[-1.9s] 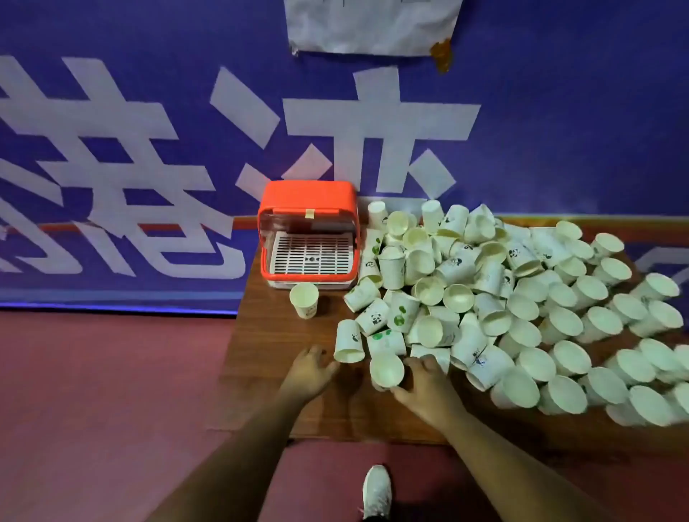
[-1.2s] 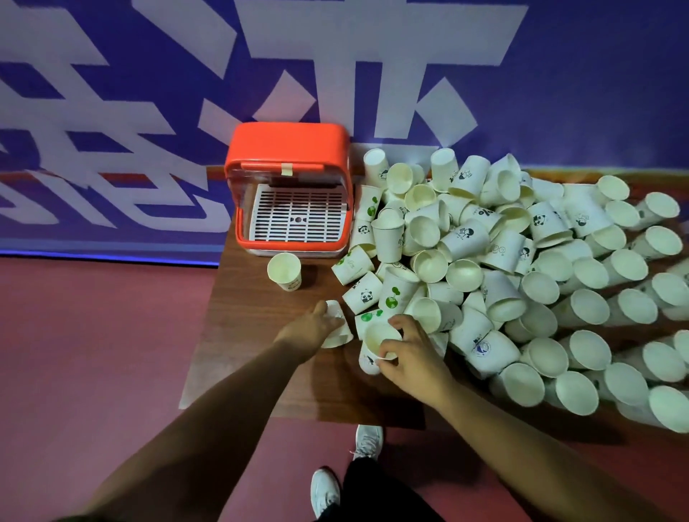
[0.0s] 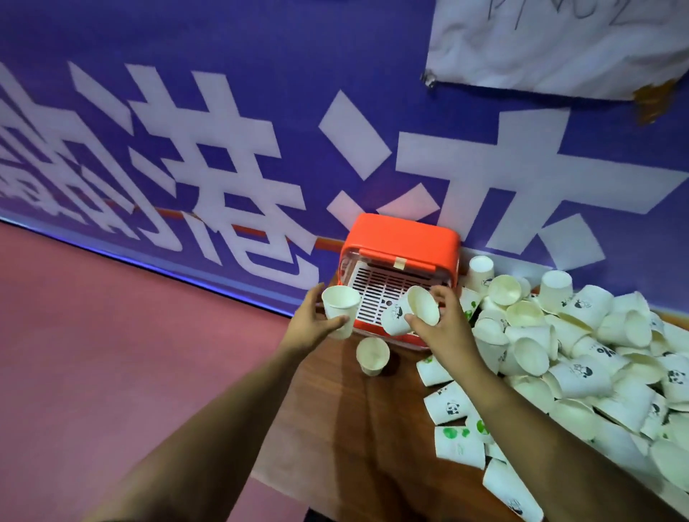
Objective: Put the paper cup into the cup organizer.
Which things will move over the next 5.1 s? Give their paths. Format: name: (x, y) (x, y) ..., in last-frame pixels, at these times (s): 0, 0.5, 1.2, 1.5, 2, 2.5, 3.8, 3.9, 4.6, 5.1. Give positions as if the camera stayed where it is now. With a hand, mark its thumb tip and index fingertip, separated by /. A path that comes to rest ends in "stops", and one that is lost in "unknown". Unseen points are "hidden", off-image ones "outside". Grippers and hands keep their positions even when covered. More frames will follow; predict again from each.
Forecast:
white paper cup: (340, 309) (346, 287) (354, 296) (353, 300) (362, 298) hidden hidden hidden hidden hidden
panda print paper cup: (410, 310) (389, 289) (379, 289) (370, 288) (382, 299) (369, 308) (363, 306) stops
white paper cup: (372, 356) (372, 356) (372, 356) (372, 356) (372, 356) (372, 356) (392, 362) (405, 364) (449, 393) (448, 399)
panda print paper cup: (528, 457) (528, 457) (528, 457) (528, 457) (528, 457) (528, 457) (528, 457) (528, 457) (543, 462) (549, 464)
left hand: (348, 317)/(328, 287) (351, 304)/(345, 280) (356, 312)/(354, 282) (353, 315)/(357, 290) (349, 295)/(355, 290) (355, 304)/(359, 297) (396, 378)/(396, 346) (413, 378)/(411, 349) (458, 407)/(456, 375) (461, 413)/(452, 380)
right hand: (406, 316)/(426, 291) (378, 297)/(406, 277) (365, 295)/(387, 274) (356, 294)/(377, 272) (368, 306)/(391, 282) (360, 319)/(379, 293) (421, 357)/(416, 355) (453, 378)/(457, 371) (535, 481)/(544, 468) (524, 494)/(544, 498)

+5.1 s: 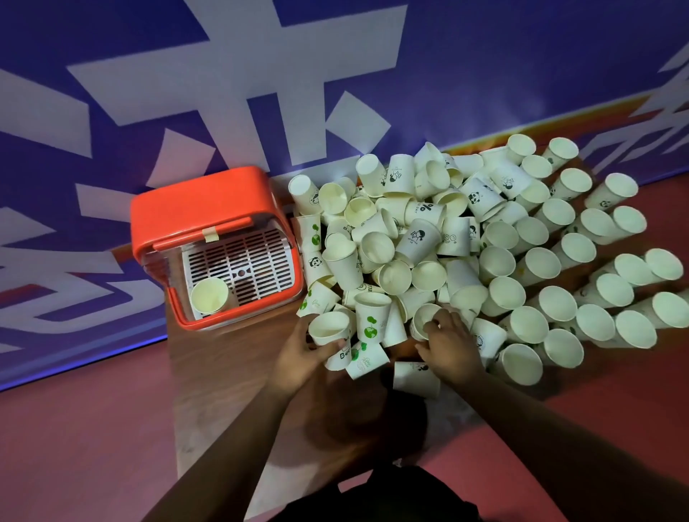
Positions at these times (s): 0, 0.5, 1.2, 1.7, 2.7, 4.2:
white paper cup: (332, 336) (328, 330) (191, 300) (195, 287) hidden hidden
panda print paper cup: (428, 322) (423, 304) (290, 268) (266, 261) (203, 294) (209, 295)
green print paper cup: (366, 360) (366, 360) (366, 360) (366, 360) hidden (392, 448)
left hand: (346, 342)/(327, 315) (341, 337)/(322, 308) (209, 307)/(175, 291) (217, 293)/(181, 270) (199, 311)/(193, 296) (387, 449)/(382, 406)
right hand: (423, 357)/(436, 349) (418, 327)/(420, 324) (288, 279)/(297, 253) (267, 269)/(276, 239) (221, 304)/(211, 269) (397, 426)/(411, 438)

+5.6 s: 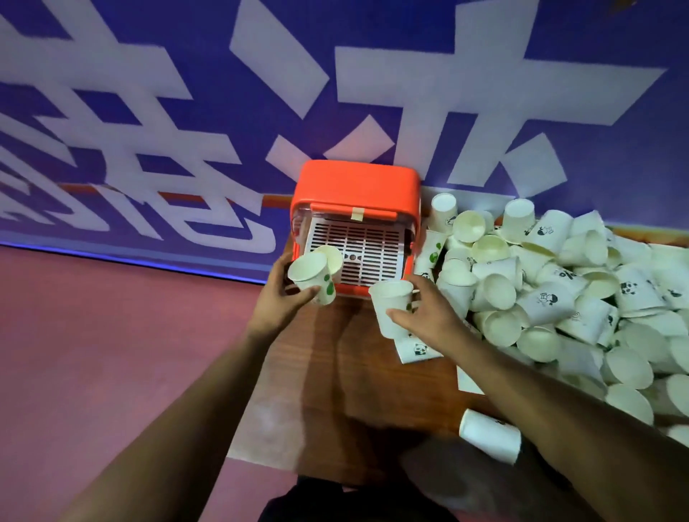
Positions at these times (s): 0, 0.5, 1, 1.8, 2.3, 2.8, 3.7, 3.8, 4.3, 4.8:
green print paper cup: (312, 277) (316, 251) (323, 264) hidden hidden hidden hidden hidden hidden hidden
green print paper cup: (392, 307) (369, 265) (338, 245) (318, 258) (318, 259) (318, 259) (318, 259) (318, 259) hidden hidden
panda print paper cup: (417, 347) (417, 347) (417, 347) (417, 347) (417, 347) (427, 339) (391, 323) (376, 317) (308, 245) (312, 245)
panda print paper cup: (490, 436) (490, 436) (490, 436) (490, 436) (490, 436) (476, 429) (461, 345) (451, 334) (410, 284) (379, 264)
left hand: (318, 291)/(299, 259) (320, 261)/(303, 230) (315, 275)/(308, 242) (304, 264)/(304, 244) (366, 314)/(366, 310) (440, 349)/(425, 324) (398, 332)/(388, 292) (384, 324)/(374, 286) (321, 259)/(297, 233) (319, 260)/(299, 227)
right hand: (386, 312)/(402, 277) (366, 272)/(383, 247) (334, 261)/(352, 234) (318, 272)/(332, 242) (443, 347)/(452, 328) (477, 441)/(485, 421) (468, 327)/(462, 327) (457, 314)/(451, 316) (408, 278)/(410, 279) (374, 257)/(389, 248)

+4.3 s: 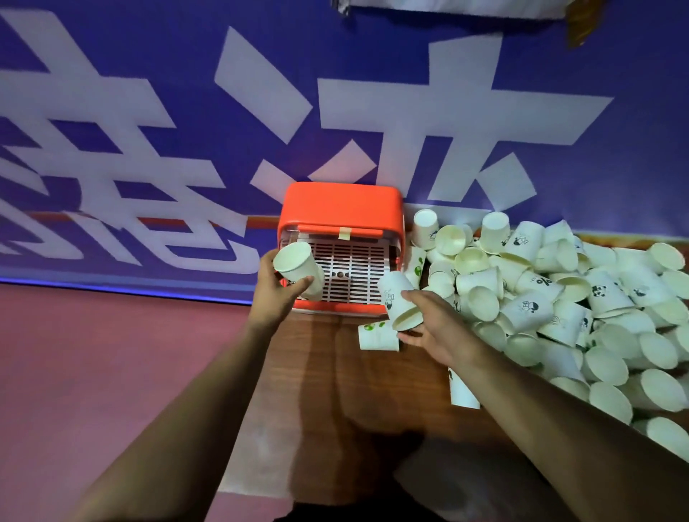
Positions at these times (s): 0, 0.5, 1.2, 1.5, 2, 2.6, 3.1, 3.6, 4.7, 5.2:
panda print paper cup: (298, 267) (301, 266) (297, 282) (297, 282) hidden hidden hidden hidden hidden hidden
panda print paper cup: (401, 300) (367, 280) (311, 265) (308, 271) (310, 276) (310, 278) (310, 278) (310, 278) (310, 278) hidden
green leaf print paper cup: (379, 336) (379, 336) (379, 336) (379, 336) (379, 336) (380, 335) (390, 356) (379, 353) (286, 265) (306, 268)
panda print paper cup: (464, 390) hidden hidden hidden hidden (455, 376) (458, 386) (446, 400) (371, 285) (354, 264)
left hand: (312, 281)/(287, 255) (309, 281)/(288, 248) (282, 284)/(286, 266) (282, 272)/(290, 271) (292, 282)/(293, 274) (366, 338)/(363, 325) (385, 373)/(388, 335) (384, 367)/(377, 321) (296, 268)/(280, 249) (315, 278)/(295, 250)
right hand: (399, 295)/(401, 296) (365, 276)/(378, 266) (305, 270)/(326, 244) (297, 286)/(314, 248) (301, 292)/(320, 254) (442, 391)/(450, 367) (449, 386)/(475, 375) (441, 391)/(460, 383) (366, 282)/(384, 262) (346, 273)/(368, 245)

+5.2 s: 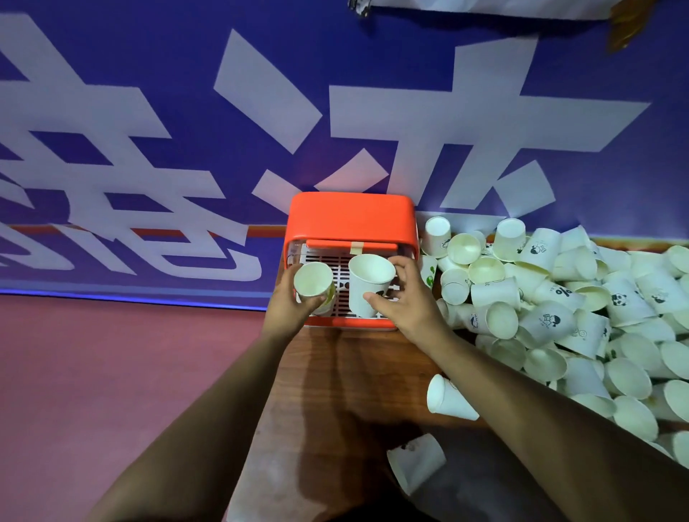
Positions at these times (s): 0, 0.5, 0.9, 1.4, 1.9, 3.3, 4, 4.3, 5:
panda print paper cup: (369, 283) (330, 271) (319, 280) (321, 289) (326, 295) (326, 295) (326, 295) hidden hidden
panda print paper cup: (416, 463) (416, 463) (416, 463) (416, 463) (416, 463) (416, 365) (309, 287) (312, 290) hidden
white printed paper cup: (451, 398) (451, 398) (451, 398) (451, 398) (451, 398) (456, 399) (387, 287) (363, 275) (316, 285)
left hand: (326, 296)/(303, 266) (304, 283)/(299, 260) (308, 291)/(302, 268) (307, 297)/(299, 281) (407, 409)/(405, 409) (386, 351)/(372, 327) (325, 285)/(296, 257) (331, 304)/(310, 267) (304, 289)/(305, 269)
right hand: (364, 296)/(384, 263) (332, 294)/(343, 255) (326, 299)/(330, 265) (334, 305)/(345, 277) (447, 423)/(457, 415) (434, 404)/(437, 365) (379, 299)/(397, 266) (358, 288)/(374, 255) (314, 306)/(328, 265)

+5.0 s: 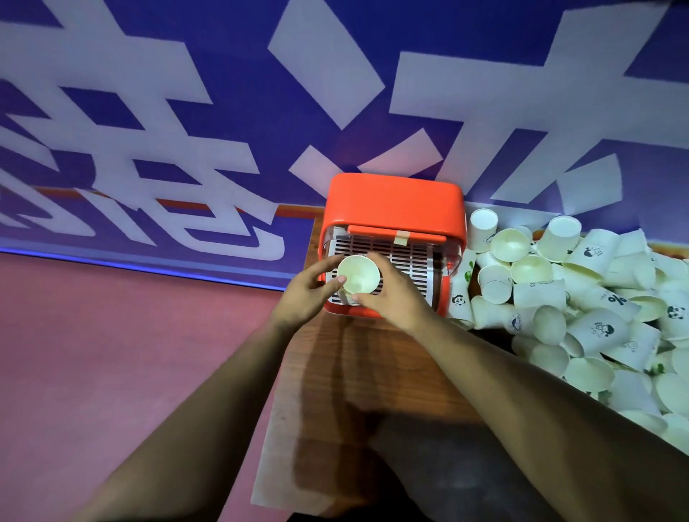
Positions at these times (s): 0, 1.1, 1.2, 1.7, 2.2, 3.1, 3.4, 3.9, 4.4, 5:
panda print paper cup: (591, 439) (591, 439) (591, 439) (591, 439) (595, 445) (494, 380) (382, 318) (353, 269) (362, 280) hidden
white paper cup: hidden hidden outside outside outside (658, 413) (565, 370) (530, 336) (452, 283) (370, 274)
left hand: (344, 278)/(344, 257) (493, 376)/(489, 372) (529, 399)/(521, 394) (616, 450)/(574, 444) (606, 455)/(571, 435) (517, 398)/(478, 351) (409, 342)/(362, 305) (376, 286)/(337, 253) (378, 300)/(349, 252) (344, 266)/(355, 264)
right hand: (352, 297)/(369, 254) (592, 415)/(603, 396) (613, 440)/(621, 419) outside outside (619, 401)/(630, 388) (541, 358)/(551, 333) (515, 327)/(529, 308) (438, 291)/(456, 249) (365, 296)/(376, 249)

